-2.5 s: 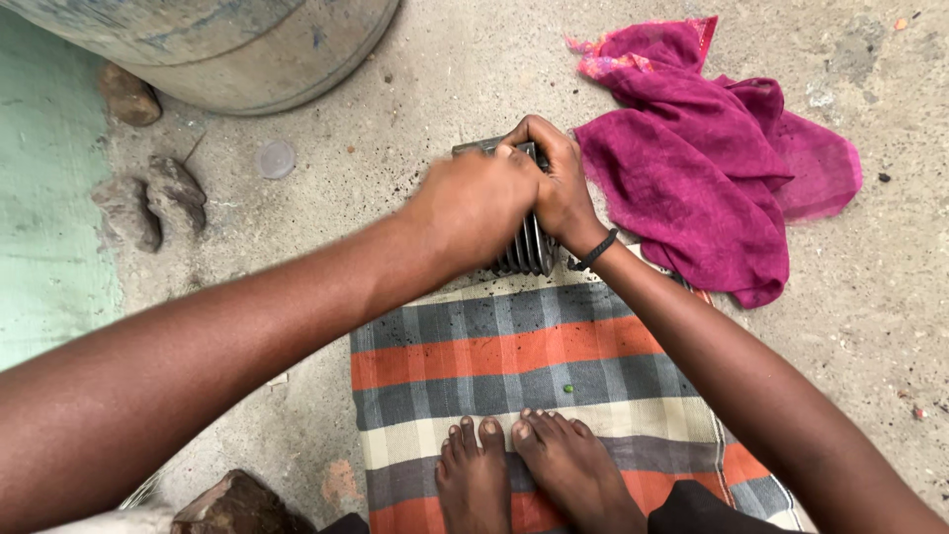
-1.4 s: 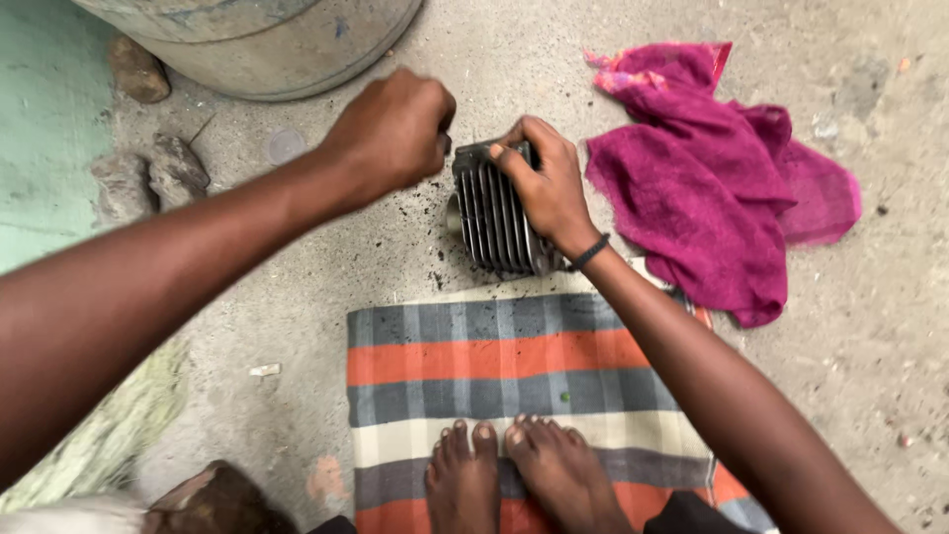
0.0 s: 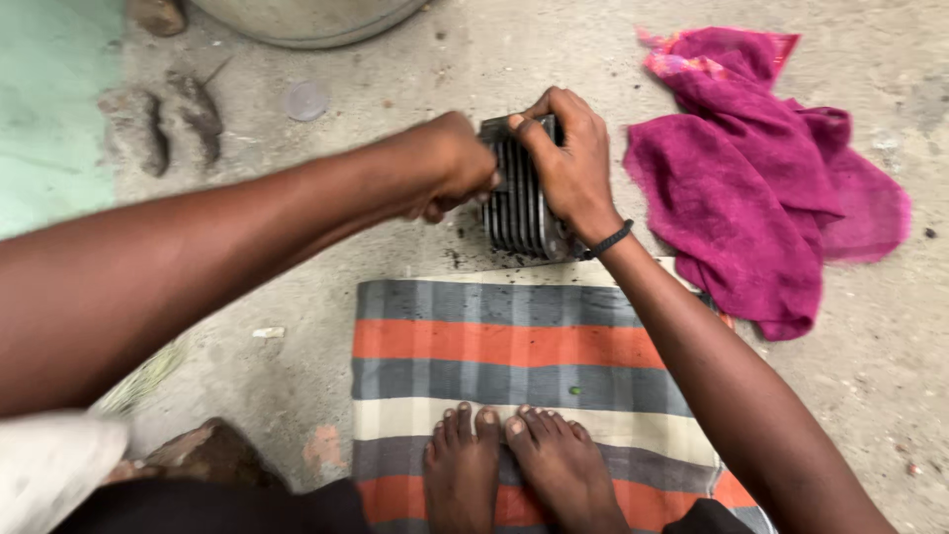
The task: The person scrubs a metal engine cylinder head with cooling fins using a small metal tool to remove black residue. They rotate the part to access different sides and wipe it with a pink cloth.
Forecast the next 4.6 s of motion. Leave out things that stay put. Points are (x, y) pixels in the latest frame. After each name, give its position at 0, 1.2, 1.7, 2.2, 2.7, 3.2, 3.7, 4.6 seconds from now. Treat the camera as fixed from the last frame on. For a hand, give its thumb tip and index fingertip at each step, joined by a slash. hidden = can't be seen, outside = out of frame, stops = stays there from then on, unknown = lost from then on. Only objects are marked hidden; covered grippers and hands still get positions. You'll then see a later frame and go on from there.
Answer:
finned metal engine cylinder: (522, 193) (517, 198) (524, 195) (530, 193) (540, 197) (544, 184) (554, 176) (552, 165)
small flat metal scraper: (495, 182) hidden (503, 149) (511, 148) (519, 147) (528, 146) (532, 182) (540, 206)
left hand: (490, 178)/(471, 196) (453, 127)/(446, 151) (483, 165)/(472, 183) (517, 219)/(500, 221) (506, 219)/(500, 215) (519, 159)/(509, 165) (526, 193)/(512, 203) (511, 226)/(514, 234)
right hand: (517, 119)/(535, 128) (526, 125)/(543, 142) (534, 120)/(546, 141) (542, 123)/(552, 138) (564, 128)/(561, 141) (560, 31)/(567, 99) (505, 103)/(503, 101) (518, 75)/(516, 86)

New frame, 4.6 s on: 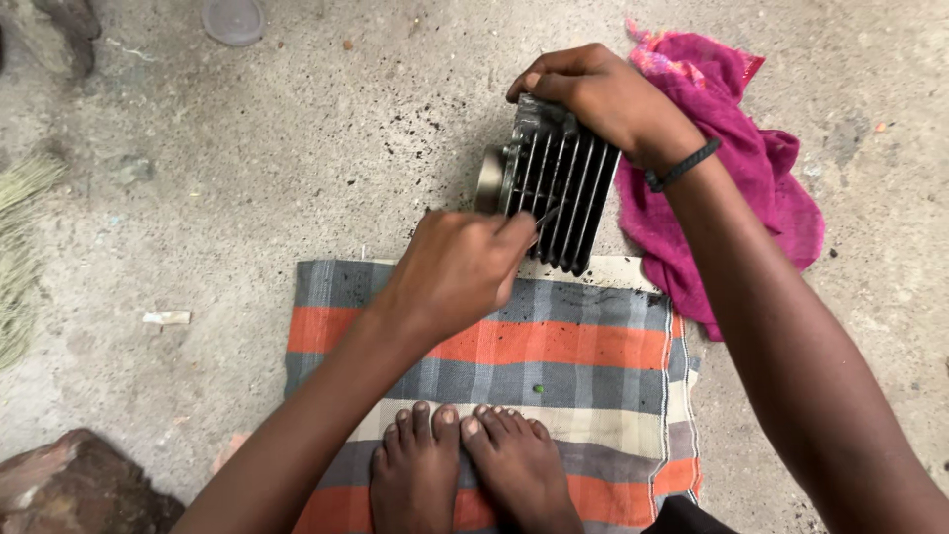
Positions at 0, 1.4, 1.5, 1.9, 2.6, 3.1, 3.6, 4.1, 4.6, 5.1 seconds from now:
small flat metal scraper: (540, 224) hidden hidden hidden (541, 198) hidden hidden hidden (470, 201) (483, 233)
left hand: (504, 239)/(508, 248) (528, 189)/(543, 192) (524, 199)/(540, 197) (522, 217)/(526, 219) (528, 246)/(526, 232) (523, 228)/(515, 205) (526, 222)/(517, 201) (523, 224)/(512, 205) (458, 221)/(452, 216) (466, 245)/(472, 226)
right hand: (530, 82)/(517, 92) (540, 85)/(524, 97) (541, 86)/(526, 96) (540, 90)/(525, 96) (517, 109)/(504, 112) (556, 88)/(546, 96) (552, 90)/(539, 97) (557, 97)/(542, 102) (555, 97)/(543, 104) (547, 102)/(539, 107)

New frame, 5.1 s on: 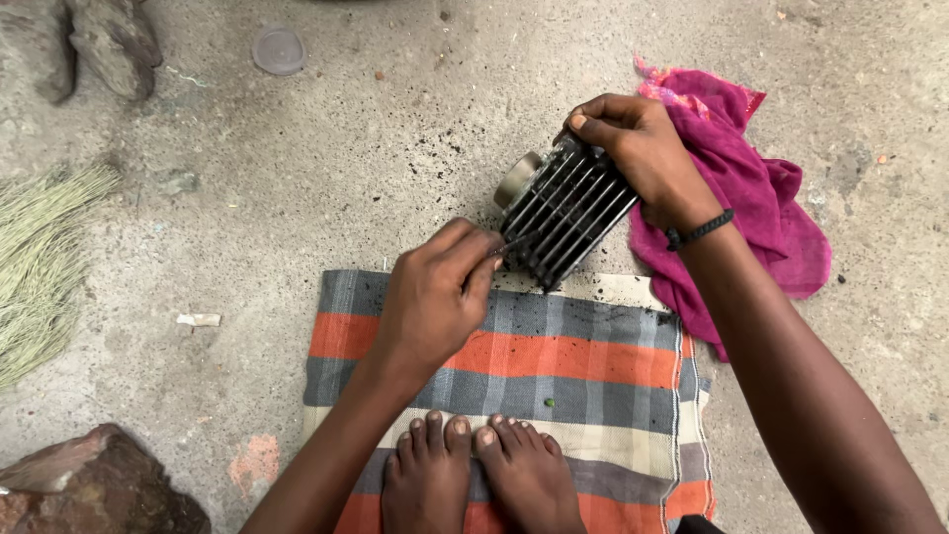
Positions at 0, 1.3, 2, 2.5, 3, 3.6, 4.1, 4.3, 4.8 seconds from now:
small flat metal scraper: (510, 248) (540, 270) (543, 293) (550, 272) (538, 279) (575, 248) (532, 246) stops
left hand: (493, 259)/(500, 241) (524, 284)/(536, 275) (538, 304)/(546, 285) (535, 283)/(546, 274) (532, 284)/(542, 271) (555, 274)/(566, 256) (526, 257)/(533, 243) (526, 269)/(529, 253) (530, 260)/(537, 242)
right hand: (574, 126)/(566, 130) (547, 124)/(546, 108) (546, 123)/(563, 109) (548, 115)/(570, 103) (549, 118)/(569, 101) (548, 112)/(563, 99) (548, 114)/(556, 100) (547, 120)/(553, 106) (547, 112)/(553, 98)

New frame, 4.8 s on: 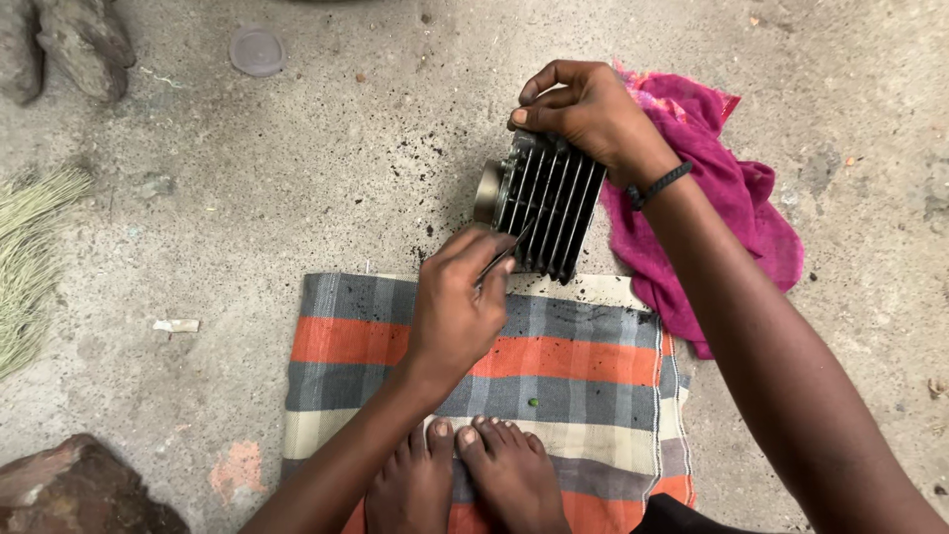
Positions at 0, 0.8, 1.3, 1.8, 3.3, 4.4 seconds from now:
small flat metal scraper: (507, 252) (533, 250) (521, 262) (528, 235) (506, 268) (517, 255)
left hand: (504, 261)/(511, 242) (518, 266)/(526, 243) (491, 286)/(510, 265) (503, 262)/(521, 230) (464, 311)/(488, 273) (481, 288)/(492, 279)

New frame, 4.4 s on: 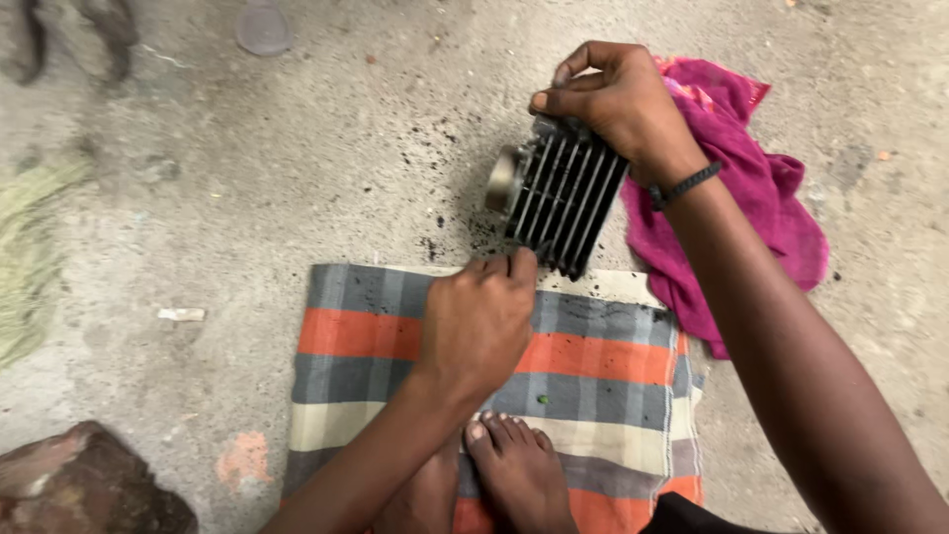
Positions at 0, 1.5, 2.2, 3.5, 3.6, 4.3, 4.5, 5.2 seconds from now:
small flat metal scraper: (540, 252) hidden hidden (522, 255) (542, 258) hidden hidden (501, 224)
left hand: (501, 286)/(513, 277) (501, 297)/(513, 278) (520, 298)/(518, 283) (504, 281)/(498, 275) (515, 289)/(511, 278) (507, 267)/(493, 244) (500, 268)/(488, 245) (490, 251)/(465, 238)
right hand: (542, 98)/(556, 89) (536, 104)/(554, 95) (537, 103)/(558, 93) (539, 105)/(563, 91) (537, 110)/(558, 94) (574, 91)/(589, 71) (574, 91)/(587, 69) (571, 98)/(579, 78)

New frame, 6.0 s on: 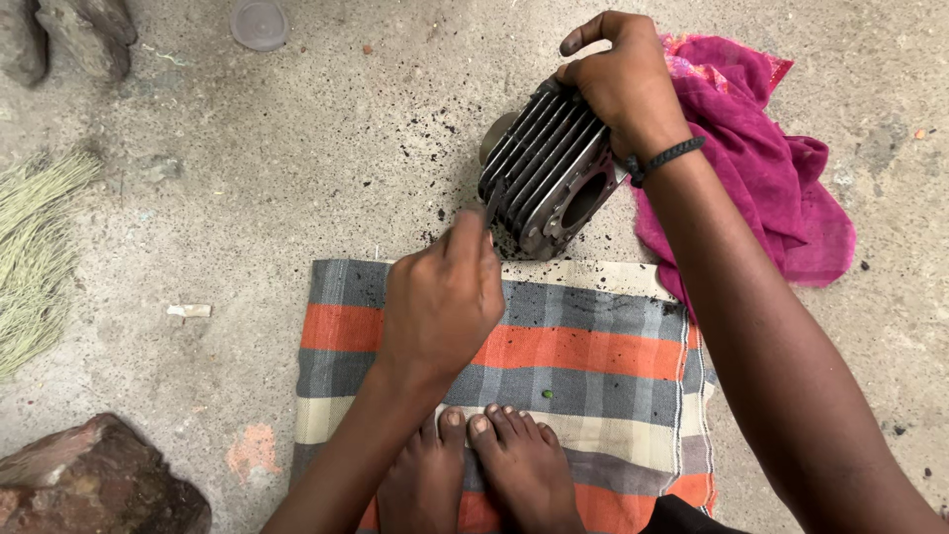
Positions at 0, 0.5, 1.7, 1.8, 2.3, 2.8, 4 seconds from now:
left hand: (485, 240)/(482, 222) (504, 235)/(502, 232) (483, 254)/(489, 239) (478, 249)/(483, 242) (470, 254)/(475, 247) (471, 269)/(479, 251) (491, 266)/(496, 256)
right hand: (563, 68)/(567, 49) (558, 73)/(567, 54) (558, 76)/(566, 66) (559, 74)/(568, 66) (563, 79)/(572, 68) (571, 82)/(575, 70) (563, 82)/(558, 87)

